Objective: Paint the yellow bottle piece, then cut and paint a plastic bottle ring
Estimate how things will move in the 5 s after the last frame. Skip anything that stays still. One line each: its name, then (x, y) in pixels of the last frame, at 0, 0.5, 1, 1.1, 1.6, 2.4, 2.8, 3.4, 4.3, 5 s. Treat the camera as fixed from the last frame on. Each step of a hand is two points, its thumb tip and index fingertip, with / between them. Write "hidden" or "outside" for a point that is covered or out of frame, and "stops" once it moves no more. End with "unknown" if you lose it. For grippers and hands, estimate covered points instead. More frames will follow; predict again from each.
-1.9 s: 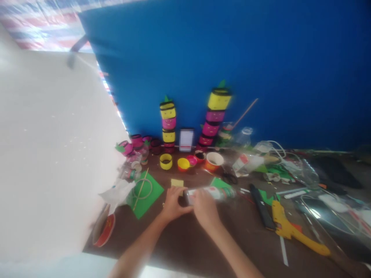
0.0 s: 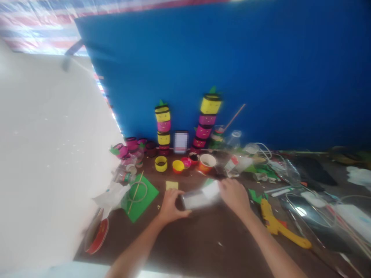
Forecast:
clear plastic bottle: (202, 198) (203, 199) (202, 197) (204, 197) (202, 196) (207, 202) (207, 202) (207, 202) (208, 197) (204, 189)
white peeled bottle label: (210, 192) (221, 188) (222, 185) (223, 185) (255, 191) (207, 197) (200, 201) (198, 206) (196, 196) (193, 188)
left hand: (189, 211)/(184, 195) (192, 214)/(187, 197) (194, 214)/(187, 197) (194, 215)/(187, 198) (191, 215)/(183, 189) (206, 204)/(198, 200) (193, 208)/(193, 202) (189, 220)/(192, 220) (189, 201)/(193, 198) (183, 191)/(183, 178)
right hand: (220, 182)/(222, 189) (231, 178)/(233, 185) (232, 176)/(232, 179) (233, 176)/(234, 180) (265, 190)/(257, 192) (220, 195)/(219, 198) (216, 191)/(216, 194) (207, 208)/(205, 211) (205, 201)/(198, 198) (207, 193)/(203, 191)

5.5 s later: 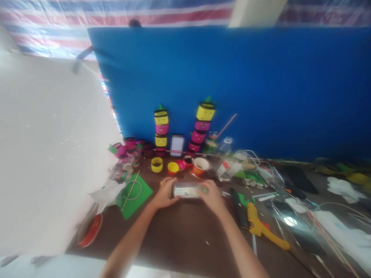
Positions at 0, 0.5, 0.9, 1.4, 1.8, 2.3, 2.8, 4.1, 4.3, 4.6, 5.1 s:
white peeled bottle label: (187, 192) (186, 193) (186, 196) (182, 200) (180, 205) (191, 216) (190, 202) (210, 188) (210, 187) (212, 189) (195, 192)
left hand: (178, 199)/(177, 179) (180, 201)/(179, 182) (185, 205)/(181, 186) (184, 203)/(183, 188) (187, 205)/(182, 187) (184, 203)/(179, 187) (183, 204)/(181, 190) (183, 205)/(180, 188) (183, 203)/(179, 188) (182, 201)/(179, 187) (183, 205)/(178, 188)
right hand: (198, 188)/(199, 187) (195, 194)/(193, 197) (194, 200)/(193, 199) (177, 211)/(175, 215) (172, 224)/(172, 230) (192, 213)/(194, 217) (191, 200)/(189, 202) (207, 185)/(209, 189) (206, 185)/(207, 188) (207, 189)/(207, 190) (196, 190)/(195, 191)

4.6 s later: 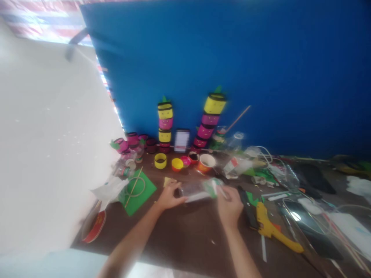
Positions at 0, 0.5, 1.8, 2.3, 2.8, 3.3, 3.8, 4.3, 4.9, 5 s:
white peeled bottle label: (219, 188) (200, 190) (190, 187) (190, 185) (196, 183) (199, 179) (202, 176) (207, 182) (180, 194) (180, 194)
right hand: (214, 188)/(214, 188) (202, 189)/(200, 189) (194, 187)/(194, 182) (198, 186)/(192, 185) (199, 184)/(195, 181) (203, 182)/(197, 177) (210, 177)/(204, 175) (210, 187)/(205, 182) (191, 201)/(180, 193) (191, 201)/(179, 194)

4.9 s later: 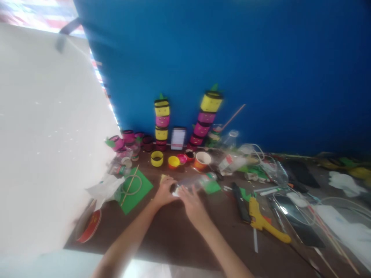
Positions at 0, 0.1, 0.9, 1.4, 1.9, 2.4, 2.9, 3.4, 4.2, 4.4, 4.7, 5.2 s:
white peeled bottle label: (177, 192) (177, 192) (181, 190) (178, 190) (177, 190) (177, 187) (192, 177) (212, 175) (197, 188) (200, 184) (196, 191) (186, 192)
left hand: (183, 197)/(179, 184) (183, 197)/(179, 184) (184, 198)/(180, 180) (182, 198)/(177, 178) (183, 199)/(179, 181) (183, 200)/(177, 179) (183, 201)/(176, 178) (182, 199)/(176, 178) (182, 199)/(177, 179) (179, 196)/(180, 180) (183, 196)/(176, 174) (185, 201)/(179, 181)
right hand: (188, 198)/(177, 191) (188, 198)/(176, 191) (187, 198)/(179, 190) (183, 196)/(175, 190) (183, 193)/(177, 194) (184, 184)/(178, 187) (199, 175)/(193, 178) (215, 178)/(208, 178) (202, 194)/(193, 189) (205, 189)/(197, 183) (204, 197)/(193, 190) (195, 198)/(184, 191)

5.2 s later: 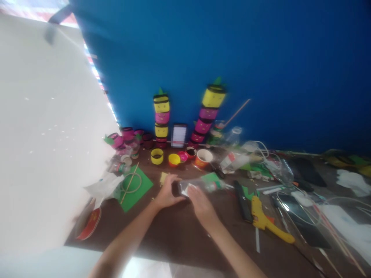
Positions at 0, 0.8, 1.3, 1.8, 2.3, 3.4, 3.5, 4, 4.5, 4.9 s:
white peeled bottle label: (186, 191) (180, 184) (197, 180) (200, 186) (203, 190) (184, 210) (183, 209) (153, 177) (213, 200) (261, 171)
left hand: (185, 199)/(179, 179) (185, 198)/(179, 179) (184, 198)/(179, 179) (183, 197)/(179, 179) (185, 200)/(181, 178) (186, 211)/(187, 208) (182, 208)/(183, 205) (152, 180)/(150, 177) (190, 210)/(193, 204) (181, 194)/(178, 177)
right hand: (196, 197)/(185, 190) (189, 187)/(178, 182) (208, 183)/(198, 179) (213, 192)/(203, 185) (212, 192)/(206, 188) (195, 224)/(188, 206) (202, 222)/(192, 204) (208, 215)/(202, 208) (221, 207)/(220, 203) (264, 179)/(260, 177)

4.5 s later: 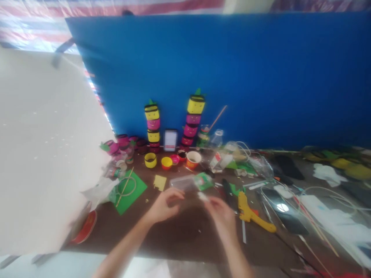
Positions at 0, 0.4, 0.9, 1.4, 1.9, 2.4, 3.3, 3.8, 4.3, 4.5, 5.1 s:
white peeled bottle label: (202, 197) (243, 168) (222, 177) stops
left hand: (179, 205)/(182, 199) (172, 193)/(169, 177) (173, 194)/(168, 178) (174, 189)/(170, 181) (176, 200)/(173, 183) (176, 198)/(170, 180) (177, 198)/(170, 182) (176, 197)/(170, 184) stops
right hand: (207, 200)/(207, 198) (245, 174)/(242, 173) (248, 174)/(248, 175) (206, 193)/(206, 195) (194, 192)/(193, 198) (196, 194)/(196, 194) (179, 192)/(177, 197) (180, 193)/(176, 195) (178, 186)/(176, 186) (177, 186)/(177, 191) (179, 189)/(176, 191)

